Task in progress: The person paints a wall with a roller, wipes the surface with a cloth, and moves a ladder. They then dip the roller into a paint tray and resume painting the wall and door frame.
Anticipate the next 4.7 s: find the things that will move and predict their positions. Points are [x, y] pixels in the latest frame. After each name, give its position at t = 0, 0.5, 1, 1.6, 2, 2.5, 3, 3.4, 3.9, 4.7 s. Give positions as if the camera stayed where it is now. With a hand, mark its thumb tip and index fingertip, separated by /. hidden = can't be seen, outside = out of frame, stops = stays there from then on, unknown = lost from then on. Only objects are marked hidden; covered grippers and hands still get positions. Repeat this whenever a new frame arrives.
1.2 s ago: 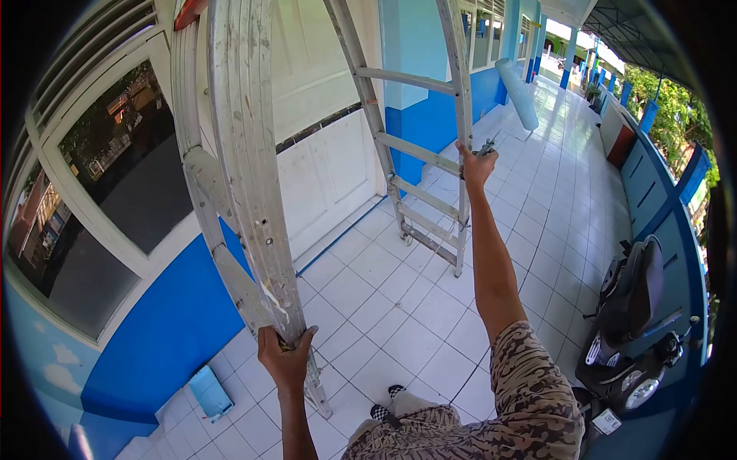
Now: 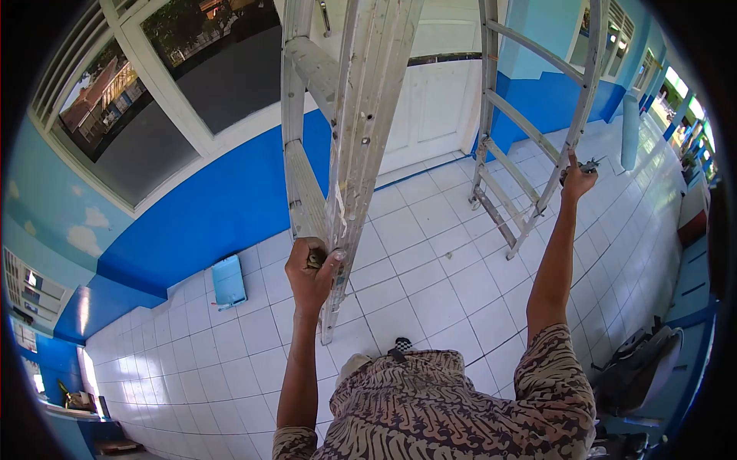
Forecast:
aluminium stepladder with red rungs: [403, 115] outside stops
light blue paint roller: [628, 138] [658, 133] hidden hidden [122, 65] outside hidden hidden hidden hidden
small dark crumpled cloth: [314, 259] [274, 301] [196, 365] [203, 355] [211, 293] hidden hidden hidden hidden hidden
left hand: [337, 253]/[323, 251] [271, 278]/[278, 285] [187, 350]/[194, 357] [198, 342]/[204, 348] [212, 273]/[214, 280] [251, 65]/[261, 60] [296, 22]/[310, 19] [312, 29]/[325, 29] [333, 17]/[346, 20] outside/[338, 10]
right hand: [570, 149]/[583, 164] [587, 213]/[605, 218] [374, 389]/[415, 370] [144, 316]/[151, 296] [147, 231]/[160, 212] [178, 80]/[192, 67] outside outside unknown

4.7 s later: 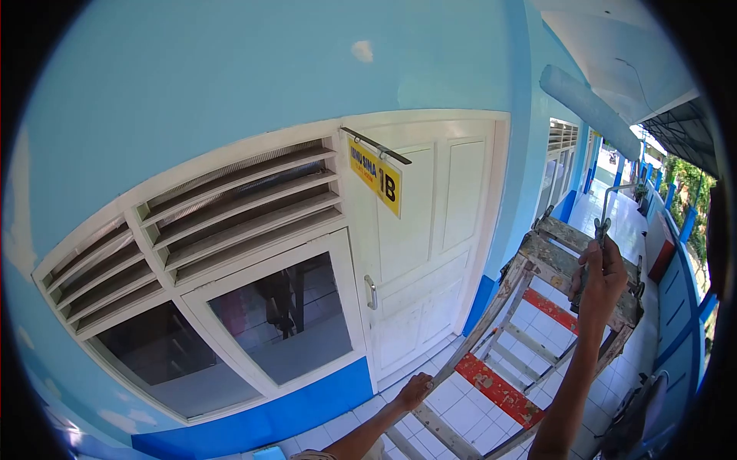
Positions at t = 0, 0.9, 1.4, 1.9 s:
light blue paint roller: [594, 120] [606, 153] [613, 156] [595, 156]
left hand: [431, 384]/[434, 378] [432, 390]/[434, 383] [476, 337]/[475, 316] [515, 309]/[499, 296]
right hand: [595, 243]/[592, 233] [599, 245]/[601, 243] [600, 251]/[606, 252] [593, 247]/[598, 248]

